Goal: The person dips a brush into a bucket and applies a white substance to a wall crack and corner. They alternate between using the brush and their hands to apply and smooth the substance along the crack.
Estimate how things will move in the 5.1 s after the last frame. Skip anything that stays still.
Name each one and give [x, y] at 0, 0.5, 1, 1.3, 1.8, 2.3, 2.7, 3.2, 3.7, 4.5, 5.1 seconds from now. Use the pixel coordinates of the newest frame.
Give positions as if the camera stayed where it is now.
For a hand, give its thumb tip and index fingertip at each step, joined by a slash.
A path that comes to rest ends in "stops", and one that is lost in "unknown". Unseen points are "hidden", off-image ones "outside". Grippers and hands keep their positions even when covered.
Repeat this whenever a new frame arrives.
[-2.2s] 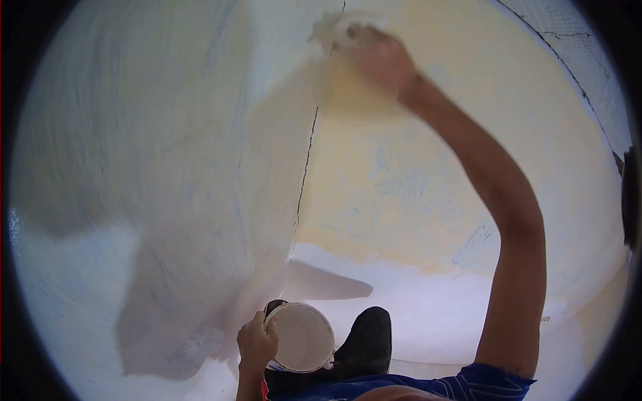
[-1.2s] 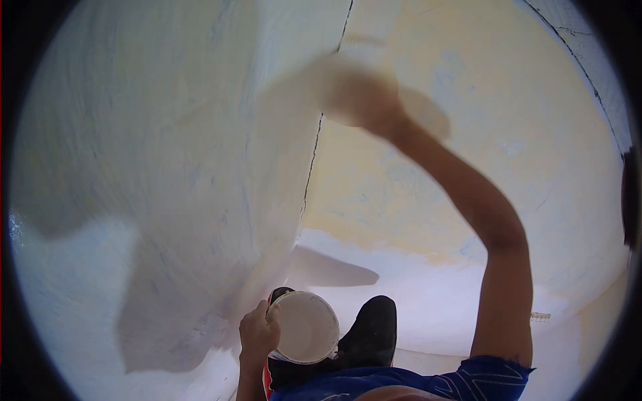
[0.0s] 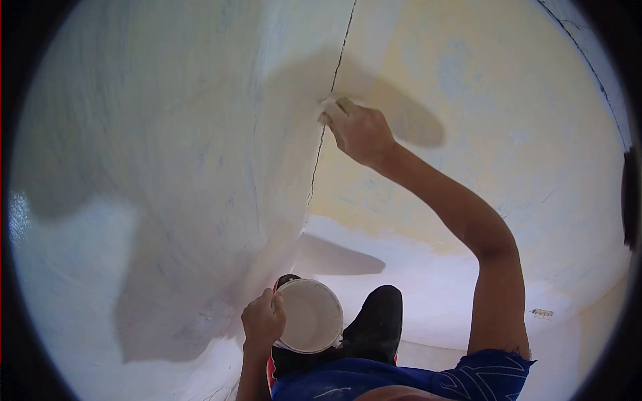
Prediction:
paint-covered flat brush: [330, 105] [338, 117] [347, 130] [342, 229] [309, 314] [297, 316] [299, 317] [304, 309] [339, 286] [341, 285] [431, 39]
right hand: [323, 121]/[330, 117] outside [355, 120]/[359, 118] [369, 205]/[367, 206] [310, 306]/[313, 303] [303, 320]/[299, 315] [304, 320]/[298, 315] [307, 310]/[307, 305] [361, 270]/[355, 275] [358, 279]/[350, 287] [482, 46]/[474, 48]

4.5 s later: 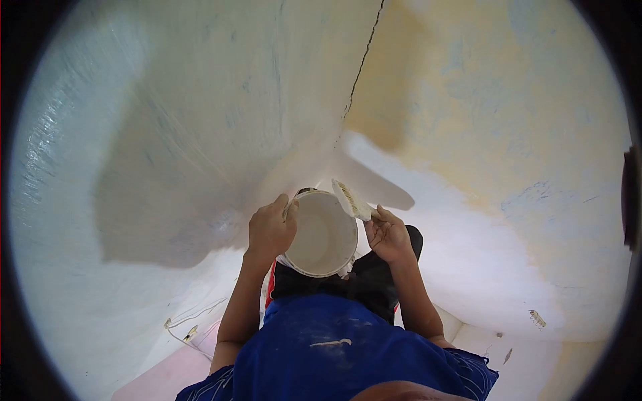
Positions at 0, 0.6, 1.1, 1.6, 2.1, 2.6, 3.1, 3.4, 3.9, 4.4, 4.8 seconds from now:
paint-covered flat brush: [362, 208] outside hidden [396, 12] outside outside [367, 79] [390, 11] [368, 78] [371, 56] [369, 88]

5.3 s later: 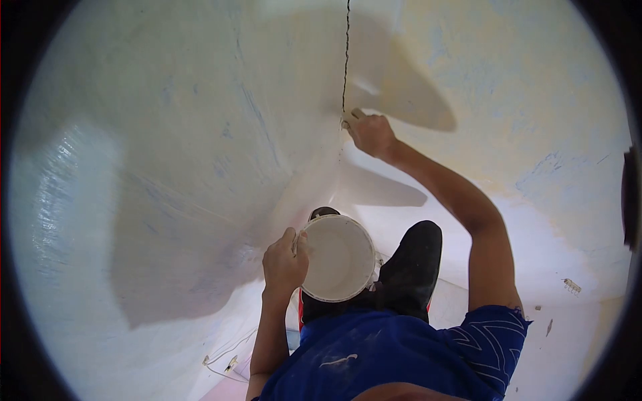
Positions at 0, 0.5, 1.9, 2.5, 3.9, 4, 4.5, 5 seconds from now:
paint-covered flat brush: [349, 117] [354, 122] [348, 163] [372, 209] [358, 227] [363, 226] [372, 229] [378, 230]
right hand: [349, 130]/[348, 127] [340, 157]/[349, 149] [339, 180]/[342, 179] [394, 193]/[393, 191] [377, 204]/[377, 206] [387, 203]/[385, 208] [395, 212]/[391, 217] [398, 213]/[395, 221]

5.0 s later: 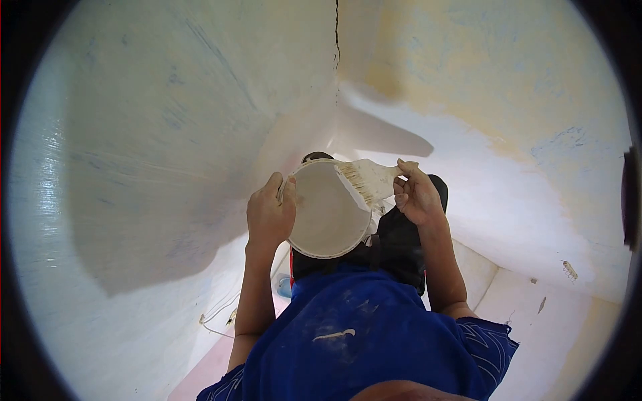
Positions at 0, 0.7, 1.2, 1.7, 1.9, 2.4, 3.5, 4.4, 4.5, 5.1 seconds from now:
paint-covered flat brush: [378, 178] [380, 168] [378, 161] [390, 138] [389, 135] [356, 110] [353, 70] [351, 83] [353, 72] [350, 108]
right hand: [402, 161]/[399, 170] [408, 169]/[395, 173] [411, 179]/[396, 179] [410, 173]/[397, 169] [396, 164]/[387, 159] [350, 123]/[350, 126] [344, 78]/[343, 84] [341, 90]/[340, 96] [342, 87]/[342, 95] [339, 110]/[341, 112]

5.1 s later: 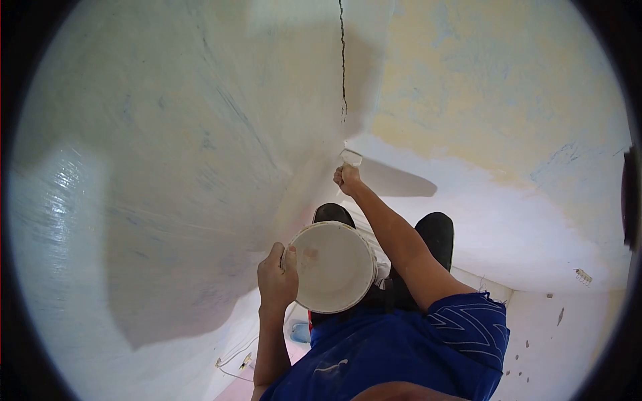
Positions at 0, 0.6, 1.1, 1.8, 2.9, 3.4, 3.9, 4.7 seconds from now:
paint-covered flat brush: [350, 160] [357, 151] [361, 102] [353, 137] [373, 117] [359, 92] [340, 66] [350, 120]
right hand: [340, 163]/[342, 166] [351, 162]/[351, 170] [353, 110]/[353, 120] [344, 142]/[345, 144] [367, 120]/[367, 135] [352, 106]/[353, 116] [333, 71]/[339, 72] [340, 131]/[345, 133]

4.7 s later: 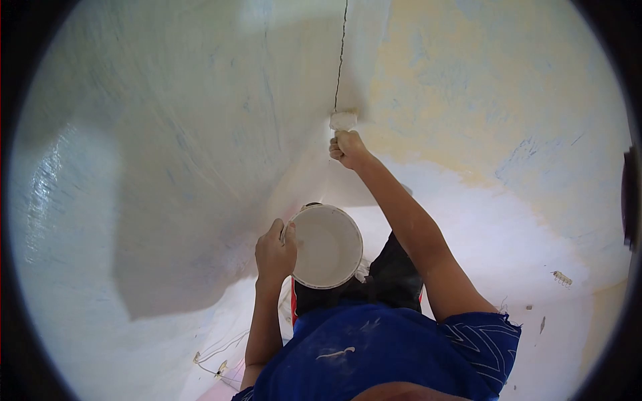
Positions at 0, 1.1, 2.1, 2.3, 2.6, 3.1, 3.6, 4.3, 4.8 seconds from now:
paint-covered flat brush: [342, 124] [313, 250] [311, 250] [311, 250] [313, 250] [310, 243] [340, 220] [358, 219] [378, 187]
right hand: [333, 133]/[337, 135] [329, 255]/[327, 252] [331, 261]/[323, 253] [329, 260]/[324, 253] [331, 254]/[324, 247] [307, 247]/[311, 240] [361, 203]/[361, 203] [380, 213]/[375, 220] [410, 175]/[400, 178]

